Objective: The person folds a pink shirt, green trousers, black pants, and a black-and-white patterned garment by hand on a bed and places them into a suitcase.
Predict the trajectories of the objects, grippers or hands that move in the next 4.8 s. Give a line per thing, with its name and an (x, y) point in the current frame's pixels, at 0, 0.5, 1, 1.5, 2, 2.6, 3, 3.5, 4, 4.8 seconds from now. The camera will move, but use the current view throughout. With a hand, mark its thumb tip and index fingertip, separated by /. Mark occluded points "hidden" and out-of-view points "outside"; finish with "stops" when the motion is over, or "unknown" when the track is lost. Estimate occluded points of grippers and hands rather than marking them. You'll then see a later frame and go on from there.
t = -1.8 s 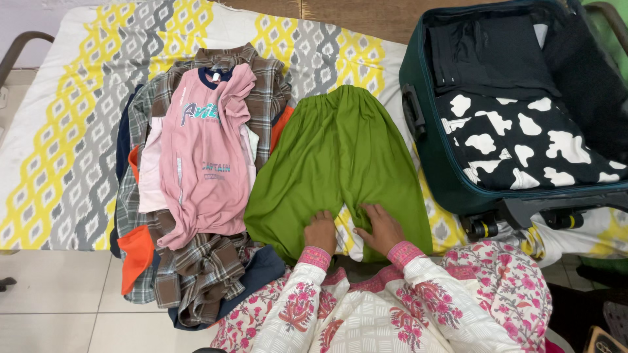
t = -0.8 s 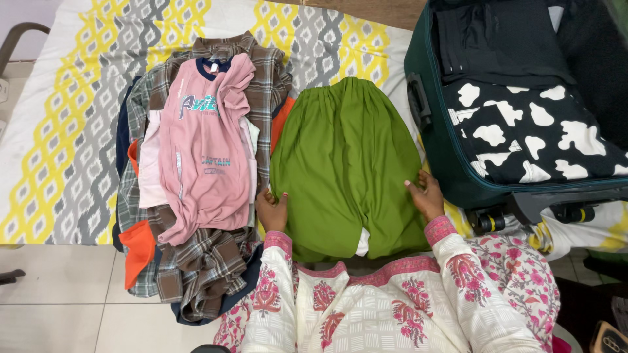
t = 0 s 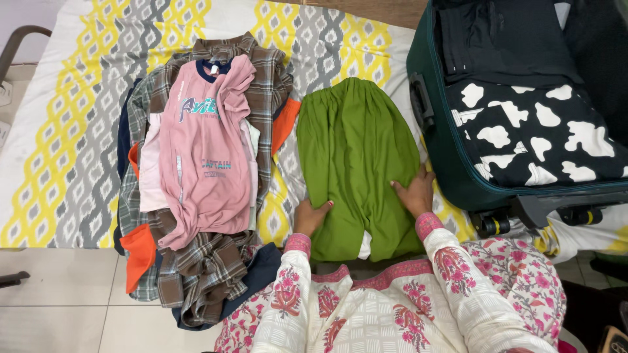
green trousers: (358, 169) (353, 170) (350, 148) (351, 154) (351, 158) (346, 159) (347, 166) (346, 161) (354, 165) (352, 158)
left hand: (330, 204)/(322, 199) (351, 176)/(348, 165) (332, 74)/(325, 73) (344, 170)/(339, 151) (317, 182)/(306, 167) (351, 254)/(338, 237) (351, 255)/(346, 248) (358, 248)/(351, 242) (324, 224)/(316, 218) (305, 217)/(299, 223)
right hand: (392, 183)/(421, 164) (352, 175)/(358, 159) (361, 73)/(363, 56) (364, 151)/(368, 130) (380, 181)/(382, 163) (379, 234)/(392, 217) (383, 241)/(381, 233) (380, 247)/(379, 230) (392, 235)/(405, 203) (363, 245)/(364, 242)

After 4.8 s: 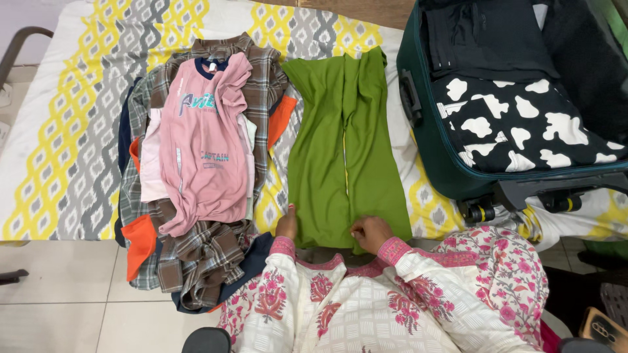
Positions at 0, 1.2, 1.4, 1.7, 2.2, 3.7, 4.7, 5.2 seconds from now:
green trousers: (343, 152) (343, 154) (345, 157) (346, 160) (337, 192) (280, 170) (207, 180) (216, 172)
left hand: (300, 211)/(294, 218) (346, 229)/(333, 220) (349, 231)/(346, 222) (342, 212)/(345, 210) (324, 202)/(337, 200) (264, 199)/(286, 196) (211, 231)/(175, 198) (215, 232)/(182, 196)
right hand: (355, 234)/(355, 232) (350, 226)/(361, 215) (347, 219)/(354, 218) (350, 214)/(348, 205) (332, 301)/(320, 288) (303, 83)/(293, 74) (210, 132)/(213, 98) (239, 176)/(245, 143)

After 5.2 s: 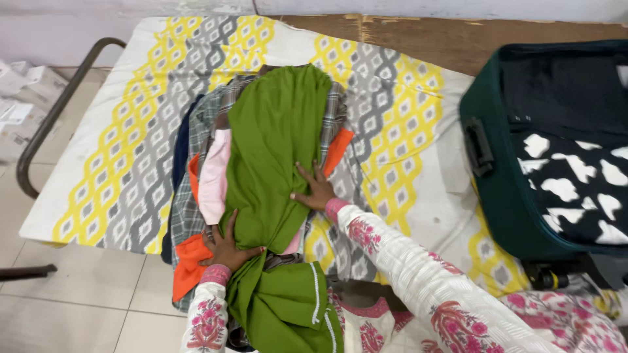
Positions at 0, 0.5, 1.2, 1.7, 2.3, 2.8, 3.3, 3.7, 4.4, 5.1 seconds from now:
green trousers: (270, 191) (257, 195) stops
black pants: (564, 96) (564, 96) (564, 96) (564, 96) (548, 81) (563, 91) (551, 113) (554, 147) (591, 170) (535, 172)
left hand: (264, 253)/(235, 213) (339, 232)/(335, 231) (573, 183)/(565, 158) (557, 147)/(546, 128) (548, 123)/(545, 121) (561, 117)/(556, 121) (559, 141)/(540, 129) (528, 161)/(531, 168) (549, 171)/(535, 164) (485, 182)/(476, 156)
right hand: (291, 196)/(299, 163) (365, 256)/(355, 233) (570, 179)/(581, 154) (595, 138)/(590, 132) outside/(601, 121) (613, 124)/(597, 126) (595, 168)/(591, 165) outside outside outside/(617, 155)

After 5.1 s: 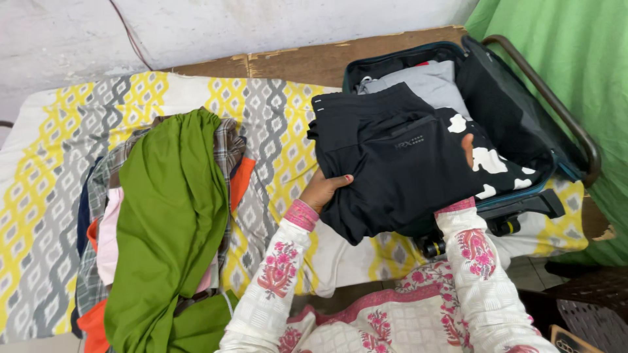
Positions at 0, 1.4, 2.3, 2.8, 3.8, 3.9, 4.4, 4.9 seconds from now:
black pants: (394, 162) (289, 207) (297, 221) stops
left hand: (350, 178)/(345, 158) (266, 246)/(253, 247) (259, 209)/(251, 208) (264, 218)/(253, 213) (279, 259)/(266, 245) (280, 259)/(259, 242) (278, 253)/(261, 253) (276, 248)/(260, 248)
right hand: (451, 140)/(432, 137) (332, 233)/(340, 222) (341, 234)/(349, 232) (328, 233)/(335, 214) (314, 255)/(312, 229) (317, 270)/(314, 240) (294, 282)/(297, 242) (330, 259)/(311, 236)

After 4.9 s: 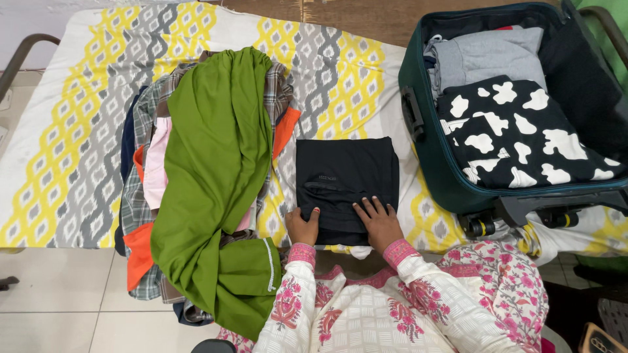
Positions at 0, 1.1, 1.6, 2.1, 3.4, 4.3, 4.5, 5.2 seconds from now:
black pants: (346, 188) (348, 191) (348, 184) (343, 160) stops
left hand: (316, 210)/(300, 209) (324, 203)/(323, 190) (357, 229)/(344, 203) (362, 236)/(348, 203) (315, 200)/(307, 186) (322, 194)/(312, 186) (332, 206)/(321, 192) (306, 221)/(294, 220)
right hand: (372, 229)/(356, 203) (404, 192)/(381, 204) (379, 124)/(363, 128) (347, 96)/(348, 92) (344, 201)/(360, 166) (361, 201)/(348, 181) (358, 199)/(350, 184) (359, 236)/(356, 229)

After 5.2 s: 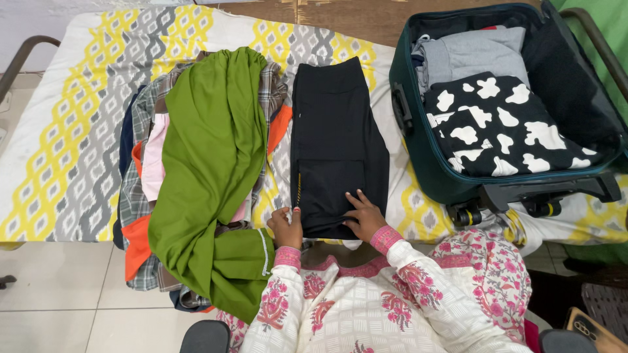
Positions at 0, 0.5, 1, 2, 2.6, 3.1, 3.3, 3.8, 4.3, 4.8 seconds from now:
black pants: (338, 152) (337, 175) (338, 175) (338, 176) (335, 170) (336, 169) (337, 169) (337, 165) (337, 160) (343, 163)
left hand: (298, 211)/(287, 210) (324, 216)/(316, 192) (344, 265)/(348, 258) (308, 222)/(302, 211) (310, 231)/(293, 217) (311, 232)/(300, 233) (311, 229)/(302, 229) (345, 239)/(347, 222) (299, 210)/(287, 198) (305, 216)/(292, 210)
right hand: (348, 224)/(345, 218) (349, 262)/(332, 261) (360, 230)/(352, 238) (349, 257)/(340, 258) (341, 261)/(336, 253) (337, 254)/(335, 249) (336, 242)/(337, 242) (335, 212)/(342, 185) (346, 210)/(341, 184) (400, 183)/(405, 157)

